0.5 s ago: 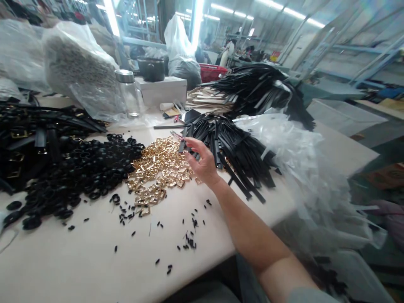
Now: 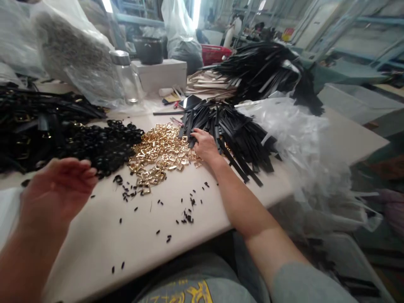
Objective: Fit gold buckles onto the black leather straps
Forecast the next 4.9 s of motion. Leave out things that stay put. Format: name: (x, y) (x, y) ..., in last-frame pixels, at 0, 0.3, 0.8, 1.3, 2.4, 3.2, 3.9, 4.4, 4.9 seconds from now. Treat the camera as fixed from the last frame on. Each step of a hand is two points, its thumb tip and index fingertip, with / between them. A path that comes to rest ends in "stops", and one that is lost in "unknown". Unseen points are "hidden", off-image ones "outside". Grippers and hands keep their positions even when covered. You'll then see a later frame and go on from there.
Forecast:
black leather strap: hidden hidden (192, 137) (158, 168) (154, 172) (161, 168) (160, 168) (160, 178) (159, 180)
black leather strap: hidden hidden hidden (192, 160) (183, 187) stops
left hand: (70, 154)/(80, 159) (129, 165)/(130, 169) (136, 167)/(136, 169) (141, 171)/(142, 168) (131, 170)/(129, 163) (144, 186)/(148, 187) (148, 183)/(150, 188) (143, 181)/(146, 184) (145, 185)/(148, 179)
right hand: (198, 144)/(190, 136) (196, 142)/(190, 137) (191, 141)/(187, 142) (155, 164)/(148, 160) (149, 178)/(152, 170) (164, 155)/(159, 154) (148, 185)/(147, 175) (146, 187)/(149, 180) (148, 183)/(156, 181)

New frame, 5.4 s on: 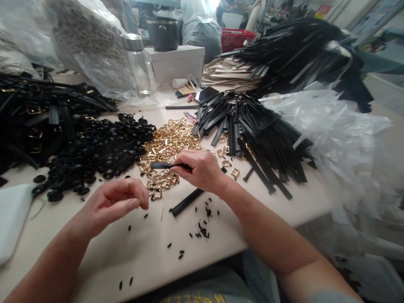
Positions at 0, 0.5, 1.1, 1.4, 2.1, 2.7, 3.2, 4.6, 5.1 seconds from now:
black leather strap: (180, 167) (172, 181) (178, 177) (179, 178) (176, 179) (175, 183) (176, 180) (177, 169) (172, 182)
gold buckle: (157, 195) (157, 195) (157, 195) (157, 195) (157, 195) (157, 195) (157, 195) (143, 177) (143, 175)
small black keeper loop: (128, 179) (128, 179) (128, 179) (129, 181) (151, 178) (156, 186) hidden hidden hidden
left hand: (143, 196)/(143, 204) (148, 180)/(148, 191) (106, 169)/(108, 175) (132, 186)/(129, 185) (149, 179)/(148, 182) (152, 187)/(151, 183) (154, 187)/(151, 184) (149, 180)/(146, 177) (141, 173)/(140, 171)
right hand: (171, 168)/(176, 170) (155, 188)/(156, 178) (167, 176)/(173, 180) (166, 176)/(172, 180) (159, 179)/(169, 181) (152, 193)/(155, 183) (150, 191)/(156, 182) (169, 169)/(173, 172) (162, 186)/(168, 191)

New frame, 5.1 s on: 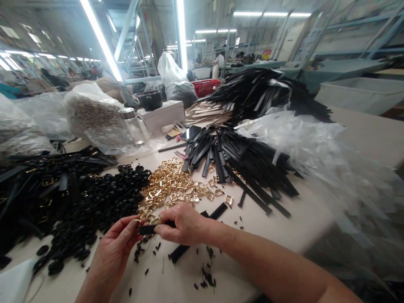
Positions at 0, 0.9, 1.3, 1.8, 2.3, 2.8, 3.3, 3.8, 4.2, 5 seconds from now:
black leather strap: (169, 225) (164, 236) (161, 239) (160, 228) (163, 230) (160, 230) (162, 232) (164, 235) (166, 232) (159, 228)
gold buckle: (140, 224) (137, 230) (138, 232) (146, 230) (148, 232) (145, 230) (150, 231) (152, 234) (154, 232) (150, 230)
left hand: (138, 222)/(138, 219) (128, 233)/(128, 227) (119, 237)/(114, 223) (145, 233)/(148, 221) (146, 236)/(147, 226) (141, 227)/(138, 219) (149, 230)/(144, 228) (153, 234)/(149, 234) (151, 234)/(150, 233) (148, 230)/(146, 226)
right hand: (159, 232)/(166, 235) (150, 229)/(152, 240) (148, 231)/(151, 243) (153, 229)/(160, 238) (152, 238)/(158, 238) (155, 235)/(159, 241) (151, 245)/(151, 251) (151, 247)/(151, 252) (157, 240)/(169, 243) (159, 230)/(165, 237)

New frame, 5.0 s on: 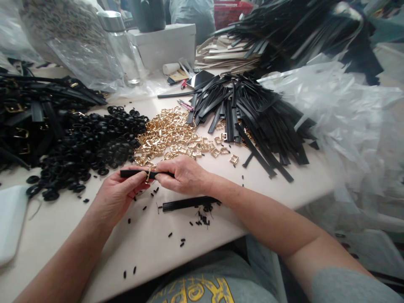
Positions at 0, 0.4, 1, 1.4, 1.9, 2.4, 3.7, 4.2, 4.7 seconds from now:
black leather strap: (158, 175) (161, 174) (163, 169) (162, 175) (160, 159) (155, 159) (162, 126) (161, 128) (155, 133)
left hand: (146, 174)/(144, 172) (150, 176)/(146, 174) (143, 176)/(145, 168) (151, 185)/(150, 178) (151, 178)/(148, 175) (148, 173)/(149, 173) (127, 171)/(127, 170) (140, 174)/(139, 164) (132, 168)/(133, 164)
right hand: (158, 176)/(164, 183) (152, 179)/(159, 182) (154, 173)/(162, 175) (155, 183)/(162, 183) (154, 169)/(158, 169) (146, 182)/(148, 172) (171, 145)/(174, 154) (171, 148)/(175, 155) (168, 151)/(170, 156)

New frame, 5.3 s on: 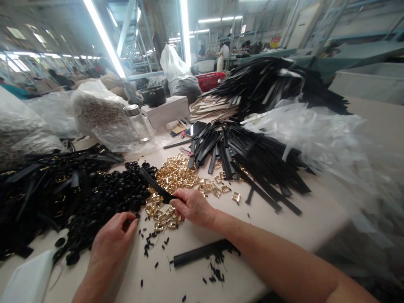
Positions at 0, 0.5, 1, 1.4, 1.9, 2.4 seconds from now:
black leather strap: (158, 188) (146, 201) (149, 202) (154, 194) (151, 200) (151, 202)
small black keeper loop: (136, 216) (152, 215) (155, 219) (158, 220) (158, 219) (154, 219)
left hand: (137, 220)/(135, 222) (151, 218)/(149, 216) (158, 224)/(152, 224) (160, 223)/(157, 229) (161, 223)/(159, 217) (152, 219)/(153, 214)
right hand: (171, 203)/(174, 207) (160, 217)/(162, 221) (163, 217)/(166, 217) (164, 211)/(167, 218) (156, 214)/(162, 220) (161, 217)/(164, 223)

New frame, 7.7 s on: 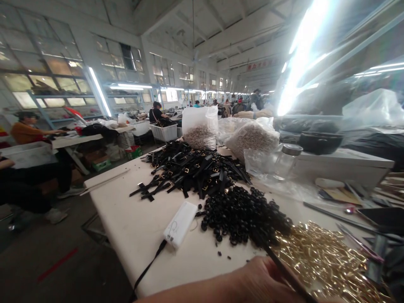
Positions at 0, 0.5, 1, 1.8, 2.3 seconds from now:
black leather strap: (287, 274) (283, 280) (281, 282) (231, 185) hidden
left hand: outside/(305, 290) outside/(299, 297) outside/(294, 299) (221, 188)/(224, 186) (282, 279)/(275, 267)

